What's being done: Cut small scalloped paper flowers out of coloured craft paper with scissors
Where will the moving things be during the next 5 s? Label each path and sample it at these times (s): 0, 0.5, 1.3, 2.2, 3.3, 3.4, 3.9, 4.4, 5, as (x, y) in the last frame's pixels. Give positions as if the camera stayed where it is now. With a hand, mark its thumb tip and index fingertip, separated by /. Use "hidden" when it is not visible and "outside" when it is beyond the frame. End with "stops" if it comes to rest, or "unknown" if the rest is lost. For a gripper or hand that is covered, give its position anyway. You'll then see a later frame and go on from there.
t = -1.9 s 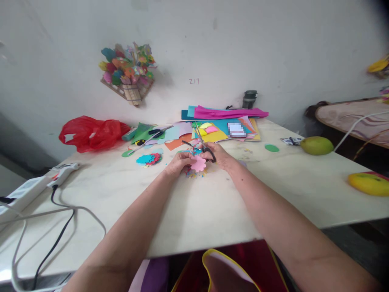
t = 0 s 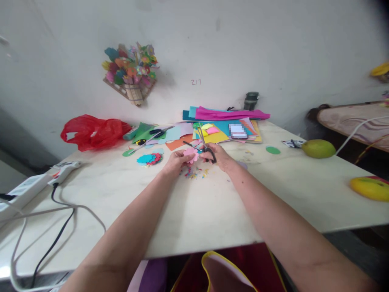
black-handled scissors: (205, 148) (202, 154) (200, 154) (199, 154) (198, 155) (198, 154) (199, 154) (203, 150) (202, 151)
left hand: (195, 155)/(192, 158) (191, 150)/(191, 152) (190, 150)/(188, 150) (190, 150)/(188, 150) (189, 150)/(188, 150) (190, 150)/(189, 149) (189, 148)/(189, 149) (192, 153)/(192, 158) (194, 154)/(192, 156)
right hand: (199, 155)/(200, 150) (195, 158)/(197, 160) (192, 158)/(196, 160) (191, 160)/(196, 160) (189, 160)/(195, 160) (189, 160)/(196, 160) (189, 160)/(195, 159) (195, 156)/(199, 151) (195, 157)/(198, 151)

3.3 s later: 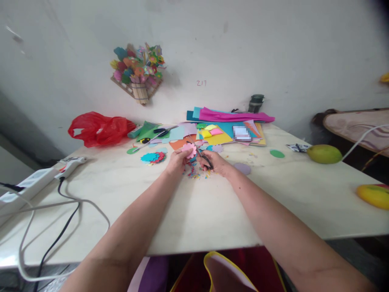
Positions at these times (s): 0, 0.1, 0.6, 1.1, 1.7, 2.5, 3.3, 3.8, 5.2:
left hand: (194, 150)/(192, 150) (194, 150)/(193, 150) (193, 148)/(193, 149) (197, 153)/(196, 158) (198, 154)/(196, 156) (194, 148)/(191, 150) stops
right hand: (193, 160)/(199, 160) (193, 160)/(199, 160) (193, 160)/(199, 159) (200, 157)/(203, 152) (199, 158)/(202, 152) (198, 158)/(203, 161) stops

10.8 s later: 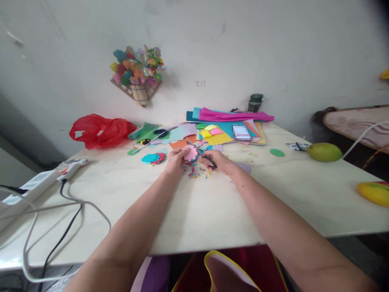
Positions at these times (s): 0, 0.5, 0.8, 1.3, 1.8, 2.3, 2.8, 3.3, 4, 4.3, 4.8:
pink scalloped paper flower: (191, 153) (190, 152) (188, 151) (186, 149) (186, 149) (186, 149) (185, 149) (184, 147) (184, 147) (185, 148) (187, 148)

